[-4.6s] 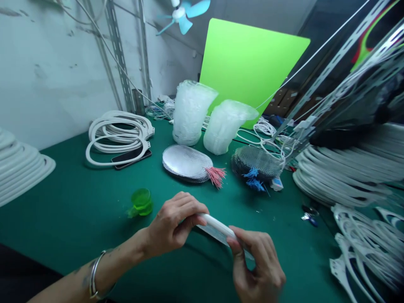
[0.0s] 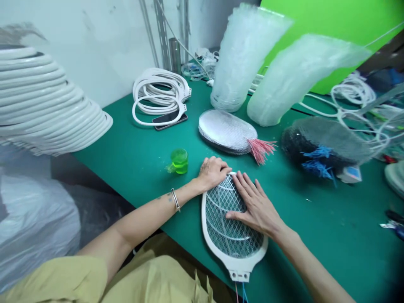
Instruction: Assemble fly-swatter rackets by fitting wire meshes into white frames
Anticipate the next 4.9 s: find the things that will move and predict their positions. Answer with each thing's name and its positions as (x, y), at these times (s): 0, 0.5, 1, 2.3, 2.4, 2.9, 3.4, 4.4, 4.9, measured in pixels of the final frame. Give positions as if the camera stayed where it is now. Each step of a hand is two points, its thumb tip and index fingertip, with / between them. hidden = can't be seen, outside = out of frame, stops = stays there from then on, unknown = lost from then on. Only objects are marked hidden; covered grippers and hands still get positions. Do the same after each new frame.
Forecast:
assembled white racket head: (234, 221) (236, 221) (236, 221) (236, 221) (236, 221) (236, 221) (236, 221) (236, 217) (251, 207)
small green glue bottle: (179, 162) (182, 159) (204, 164) outside (275, 300) (227, 181) (234, 160) (190, 141) (190, 141)
left hand: (233, 169)/(230, 173) (197, 166)/(191, 150) (221, 177)/(214, 158) outside/(288, 293) outside/(293, 294) (252, 202)/(241, 178) (246, 166)/(241, 150) (214, 172)/(213, 170) (225, 159)/(222, 157)

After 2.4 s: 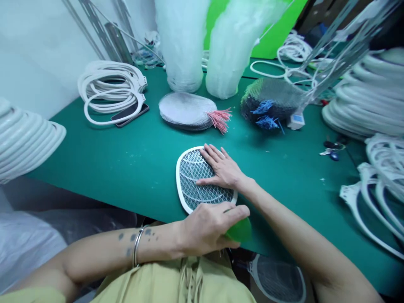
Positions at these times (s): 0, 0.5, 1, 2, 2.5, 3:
assembled white racket head: (205, 182) (205, 182) (205, 182) (204, 180) (201, 161) (207, 124)
small green glue bottle: (238, 228) (182, 148) (193, 132) (146, 124) stops
left hand: (243, 240)/(247, 218) (203, 158)/(192, 141) (204, 134)/(197, 121) (179, 148)/(180, 147) (176, 129)/(178, 130) (176, 144)/(184, 150)
right hand: (197, 183)/(201, 148) (200, 177)/(200, 149) (198, 182)/(201, 149) (224, 163)/(227, 155) (234, 150)/(226, 153) (244, 118)/(238, 122)

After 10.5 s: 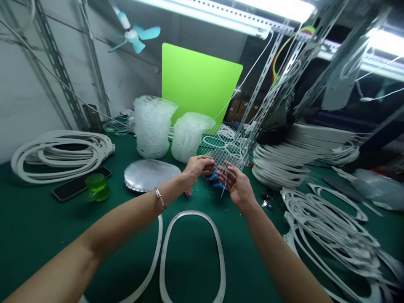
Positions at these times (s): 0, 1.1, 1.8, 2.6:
wire mesh with blue lead: (221, 155) (196, 252) (196, 246) (192, 240)
left hand: (218, 158)/(215, 161) (160, 264)/(156, 230) (185, 253)/(187, 228) outside/(200, 291)
right hand: (229, 166)/(226, 160) (202, 271)/(205, 267) (196, 270)/(194, 270) (192, 284)/(183, 253)

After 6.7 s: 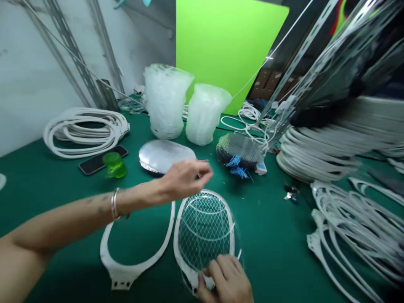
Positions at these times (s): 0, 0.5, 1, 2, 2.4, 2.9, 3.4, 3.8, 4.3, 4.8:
clear ribbed plastic spacer: (210, 236) (209, 230) (208, 229) (209, 233) (209, 233) (207, 229) (208, 228) (206, 227) stops
left hand: (214, 170)/(213, 172) (203, 190)/(204, 190) (204, 190)/(204, 191) (200, 194)/(204, 195) (199, 194)/(204, 195) (199, 219)/(204, 216) (199, 275)/(200, 273) (187, 265)/(193, 273) (185, 285)/(200, 276) (182, 290)/(201, 280)
right hand: (206, 266)/(207, 279) (202, 248)/(205, 259) (200, 249)/(202, 260) (208, 191)/(214, 191) (212, 188)/(215, 190) (246, 238)/(246, 231) outside/(203, 289) (213, 302)/(202, 289) (208, 277)/(214, 284) (205, 274)/(214, 277)

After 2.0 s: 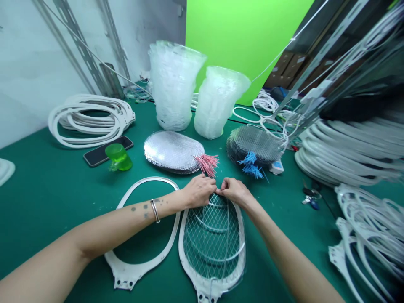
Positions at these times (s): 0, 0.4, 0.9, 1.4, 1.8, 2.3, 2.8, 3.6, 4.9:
left hand: (207, 194)/(212, 195) (207, 193)/(212, 195) (207, 224)/(212, 221) (205, 287)/(207, 283) (193, 272)/(198, 281) (190, 296)/(206, 286) (187, 301)/(208, 291) (211, 210)/(215, 191) (191, 227)/(197, 200)
right hand: (216, 190)/(223, 191) (221, 187)/(224, 190) (261, 249)/(260, 241) outside/(210, 302) outside/(209, 302) (215, 289)/(222, 296) (212, 282)/(222, 287) (216, 220)/(219, 196) (227, 239)/(235, 210)

